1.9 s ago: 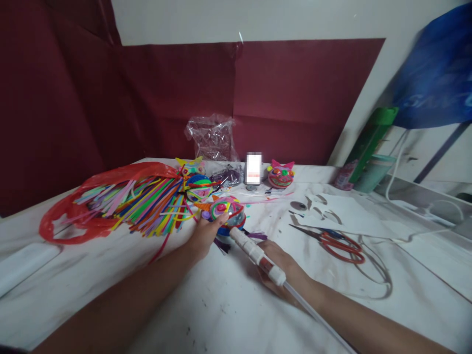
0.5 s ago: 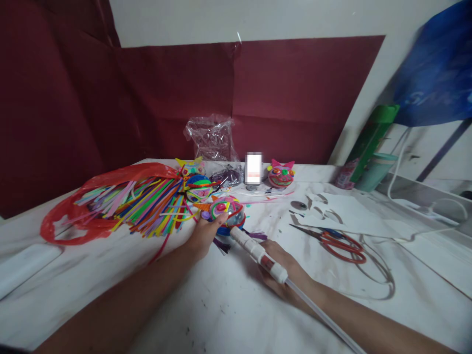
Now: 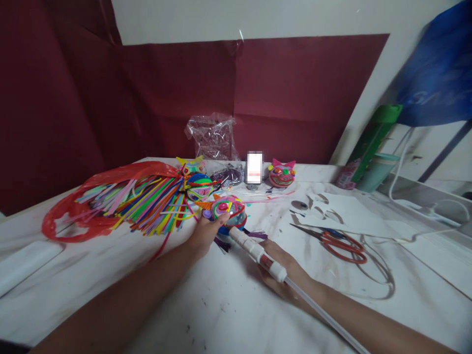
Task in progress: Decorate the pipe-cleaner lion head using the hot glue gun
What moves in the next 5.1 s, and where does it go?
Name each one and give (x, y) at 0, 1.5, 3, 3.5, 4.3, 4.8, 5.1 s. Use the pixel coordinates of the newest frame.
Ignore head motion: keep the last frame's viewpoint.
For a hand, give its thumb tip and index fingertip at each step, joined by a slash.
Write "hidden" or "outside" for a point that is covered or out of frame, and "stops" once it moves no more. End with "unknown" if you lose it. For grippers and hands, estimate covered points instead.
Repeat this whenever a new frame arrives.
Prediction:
pipe-cleaner lion head with orange ears: (228, 214) (227, 214) (212, 201) stops
white hot glue gun: (258, 253) (263, 251) (277, 245) (274, 246) (276, 234) (277, 229) (274, 230)
left hand: (229, 212)/(226, 207) (227, 210)/(222, 203) (225, 215)/(222, 217) (232, 221)/(231, 223) (228, 224)/(220, 235) (224, 219)/(214, 234) (226, 221)/(223, 229)
right hand: (252, 261)/(254, 264) (262, 258)/(261, 263) (276, 258)/(263, 262) (278, 263)/(263, 259) unknown

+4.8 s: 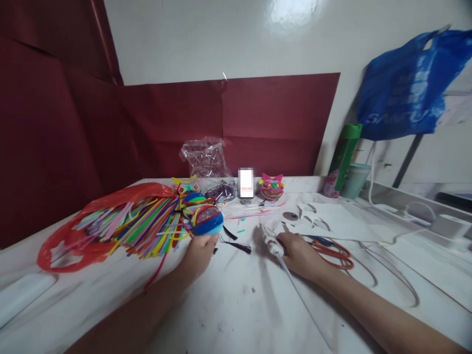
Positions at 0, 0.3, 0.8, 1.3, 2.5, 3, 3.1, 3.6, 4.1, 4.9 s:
pipe-cleaner lion head with orange ears: (207, 220) (207, 220) (207, 220) (211, 217) (245, 241) (245, 240) (246, 238) (241, 242) (227, 231) (227, 230)
white hot glue gun: (271, 242) (269, 243) (296, 215) (305, 215) hidden hidden hidden (282, 234) (264, 264) (262, 263)
left hand: (219, 235)/(210, 252) (221, 238)/(219, 246) (260, 214)/(255, 214) (220, 203)/(218, 199) (242, 259)/(247, 234) (246, 247)/(235, 229) (247, 253)/(235, 228) (242, 254)/(233, 228) (224, 230)/(217, 218) (228, 231)/(216, 218)
right hand: (281, 251)/(277, 249) (280, 256)/(278, 251) (294, 223)/(294, 225) (297, 221)/(297, 228) unknown

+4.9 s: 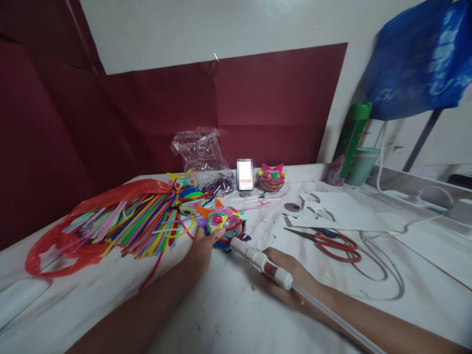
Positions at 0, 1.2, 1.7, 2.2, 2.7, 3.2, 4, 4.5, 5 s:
white hot glue gun: (260, 262) (263, 260) (263, 260) (263, 260) (261, 261) (264, 259) (261, 260) (265, 253) (264, 256)

